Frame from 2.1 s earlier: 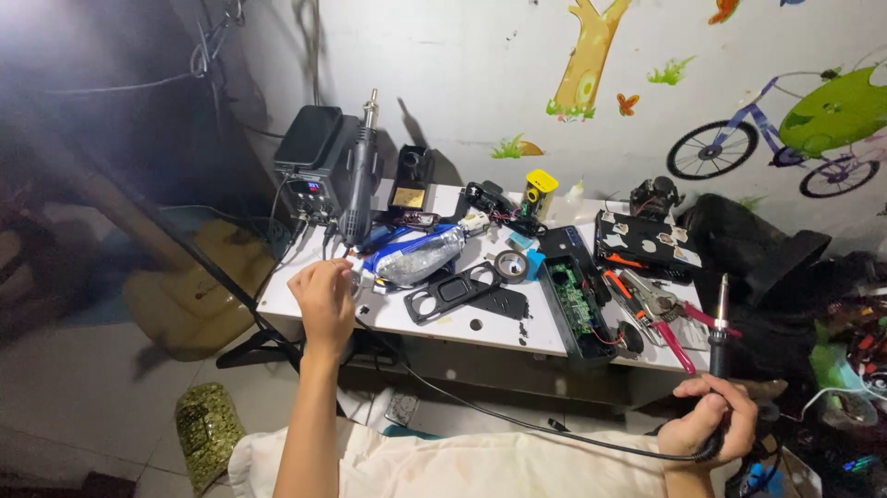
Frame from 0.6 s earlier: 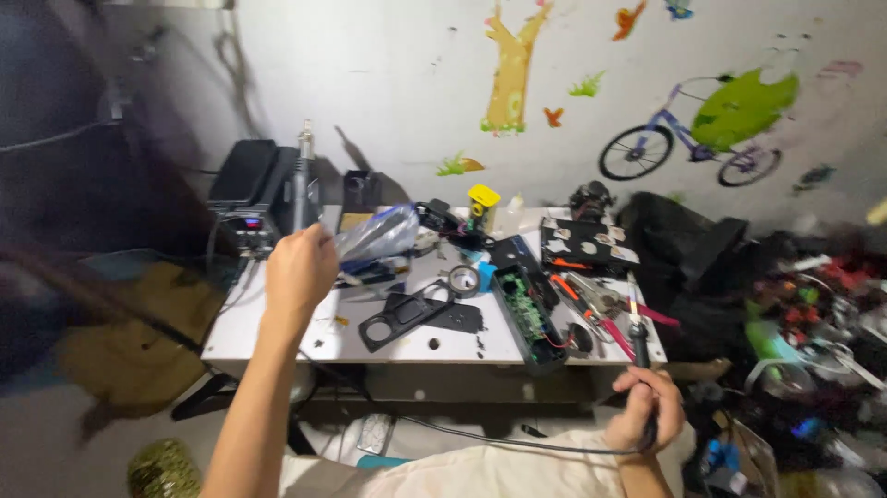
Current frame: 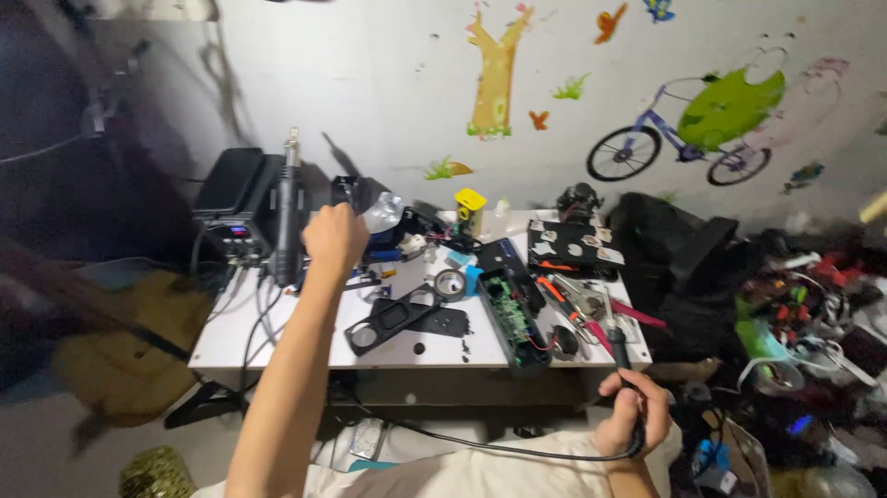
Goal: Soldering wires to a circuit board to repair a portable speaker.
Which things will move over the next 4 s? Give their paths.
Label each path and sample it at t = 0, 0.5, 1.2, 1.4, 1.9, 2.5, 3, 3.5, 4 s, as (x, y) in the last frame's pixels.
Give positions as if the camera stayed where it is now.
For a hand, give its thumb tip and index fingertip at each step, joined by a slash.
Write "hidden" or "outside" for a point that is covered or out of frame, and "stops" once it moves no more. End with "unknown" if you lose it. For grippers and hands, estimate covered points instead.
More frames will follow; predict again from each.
black soldering iron: (619, 353) (625, 354) (641, 398) (617, 363) (583, 339) (576, 336) (574, 329) (574, 330) (564, 328)
left hand: (352, 219)/(346, 226) (365, 216)/(367, 218) (494, 383)/(508, 388) (504, 377)/(497, 397) (537, 334)/(524, 346) (501, 335)/(517, 344) (514, 335)/(514, 345) (512, 334)/(511, 344) (514, 339)/(506, 346)
right hand: (629, 390)/(624, 373) (641, 391)/(639, 370) (671, 433)/(666, 411) (624, 406)/(611, 402) (552, 374)/(576, 369) (543, 365)/(570, 363) (567, 349)/(568, 361) (537, 354)/(566, 358) (541, 351)/(559, 356)

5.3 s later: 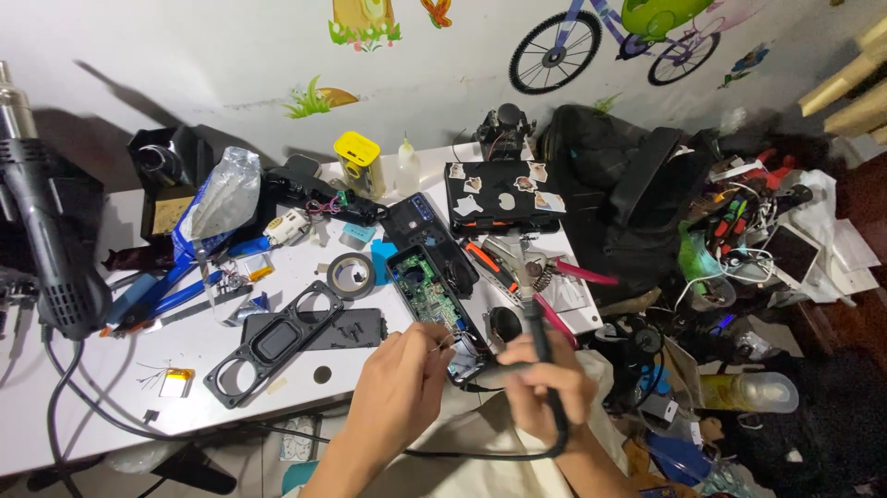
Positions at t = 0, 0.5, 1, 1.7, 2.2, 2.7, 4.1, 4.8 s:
black soldering iron: (535, 329) (616, 363) (613, 396) (575, 411) (570, 412) (571, 411) (532, 426) (534, 424)
left hand: (448, 356)/(441, 345) (454, 429)/(437, 434) (460, 404)/(456, 400) (417, 403)/(405, 412) (421, 398)/(402, 410) (422, 391)/(401, 408) (405, 393)/(396, 403) (404, 393)/(395, 403)
right hand: (510, 373)/(526, 376) (653, 425)/(634, 384) (679, 411)/(639, 410) (641, 408)/(613, 412) (617, 409)/(607, 412) (619, 410)/(609, 412) (582, 433)/(572, 434) (584, 429)/(574, 434)

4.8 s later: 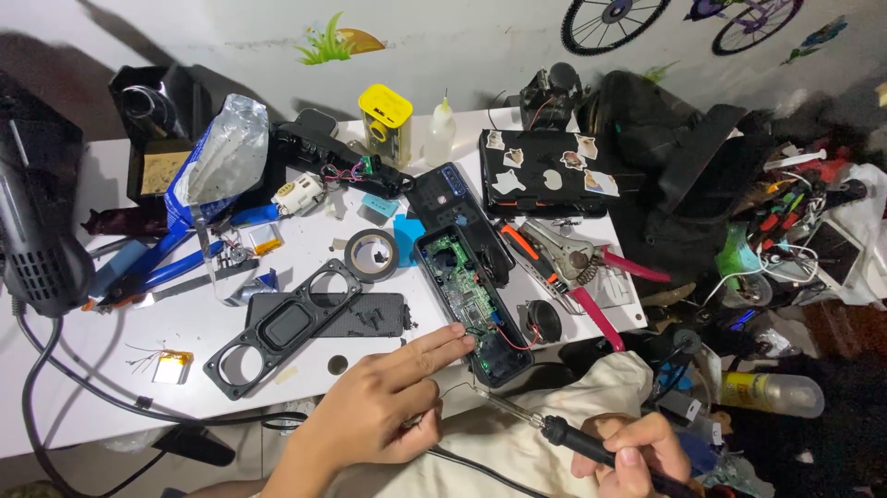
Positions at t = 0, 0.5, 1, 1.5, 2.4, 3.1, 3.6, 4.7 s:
black soldering iron: (568, 436) (569, 433) (569, 430) (568, 426) (569, 413) stops
right hand: (627, 448)/(613, 451) (625, 440)/(615, 442) (621, 433)/(611, 440) (620, 426)/(607, 434) (616, 401)/(600, 412) stops

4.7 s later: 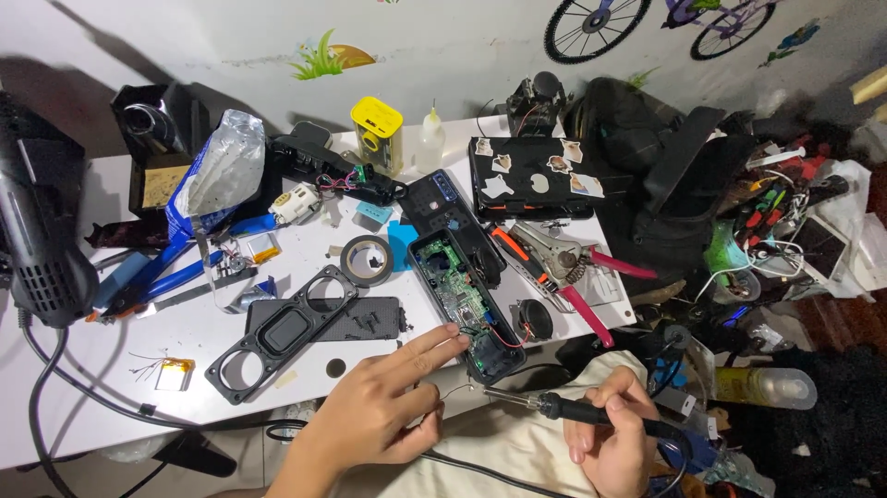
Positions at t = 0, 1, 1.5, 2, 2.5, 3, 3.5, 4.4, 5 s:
black soldering iron: (565, 408) (564, 408) (564, 406) (565, 405) (583, 407) (573, 340) (580, 307) (187, 183) (134, 194)
left hand: (436, 406)/(419, 412) (437, 407)/(420, 411) (444, 409)/(419, 412) (445, 413)/(418, 414) (426, 404)/(414, 410) (428, 409)/(415, 419) (427, 422)/(410, 428) outside outside
right hand: (609, 396)/(596, 406) (607, 396)/(595, 407) (609, 394)/(595, 405) (608, 393)/(596, 403) (628, 398)/(614, 407) (621, 339)/(611, 353) (622, 310)/(612, 318) (210, 165)/(215, 176) (118, 185)/(142, 193)

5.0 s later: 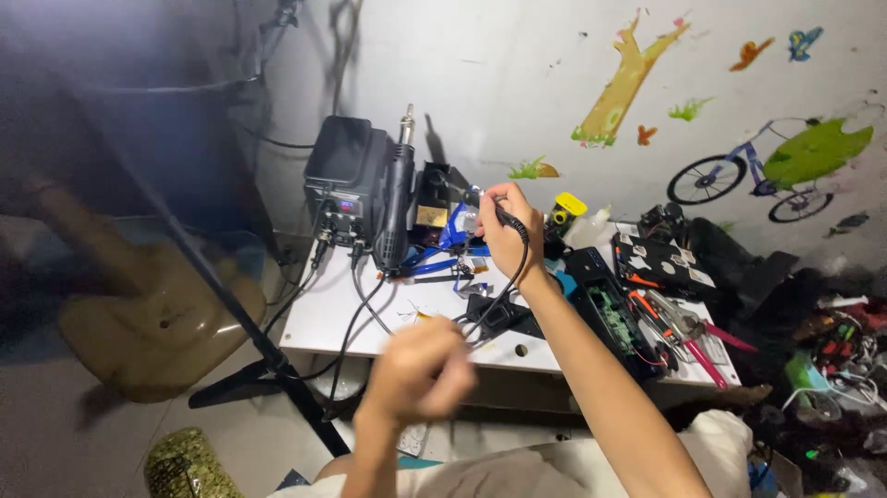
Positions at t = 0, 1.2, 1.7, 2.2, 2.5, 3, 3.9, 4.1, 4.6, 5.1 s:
black soldering iron: (485, 203) (769, 401) (699, 334) (668, 329) (696, 331) (694, 339) (683, 329) (685, 332) (687, 338) (714, 356)
round black speaker driver: (665, 357) (665, 357) (666, 356) (662, 356) (684, 376) (673, 377) (657, 360) stops
left hand: (458, 354)/(451, 373) (464, 271)/(452, 277) (618, 367)/(643, 347) (630, 360)/(647, 355) (644, 359)/(649, 360) (667, 364)/(667, 360) (654, 358)/(649, 351) (661, 358)/(655, 356) stops
right hand: (485, 197)/(484, 204) (792, 432)/(787, 421) (675, 377)/(701, 360) (677, 376)/(678, 351) (683, 384)/(698, 357) (673, 382)/(693, 361) (658, 371)/(682, 349) (657, 372)/(683, 352) (665, 375)/(684, 358) (706, 395)/(708, 383)

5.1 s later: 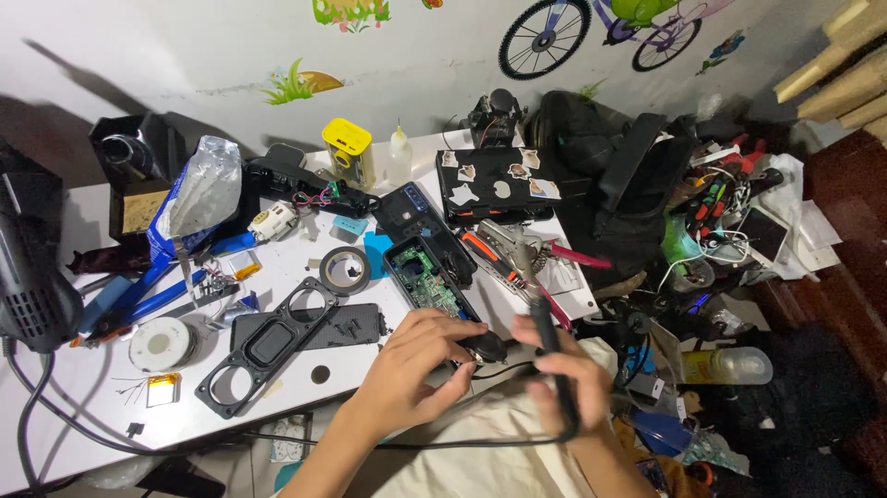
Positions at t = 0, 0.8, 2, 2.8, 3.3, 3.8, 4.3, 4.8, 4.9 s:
black soldering iron: (543, 325) (573, 422) stops
right hand: (536, 383)/(538, 364) (621, 454)/(608, 432) (613, 461)/(603, 442) stops

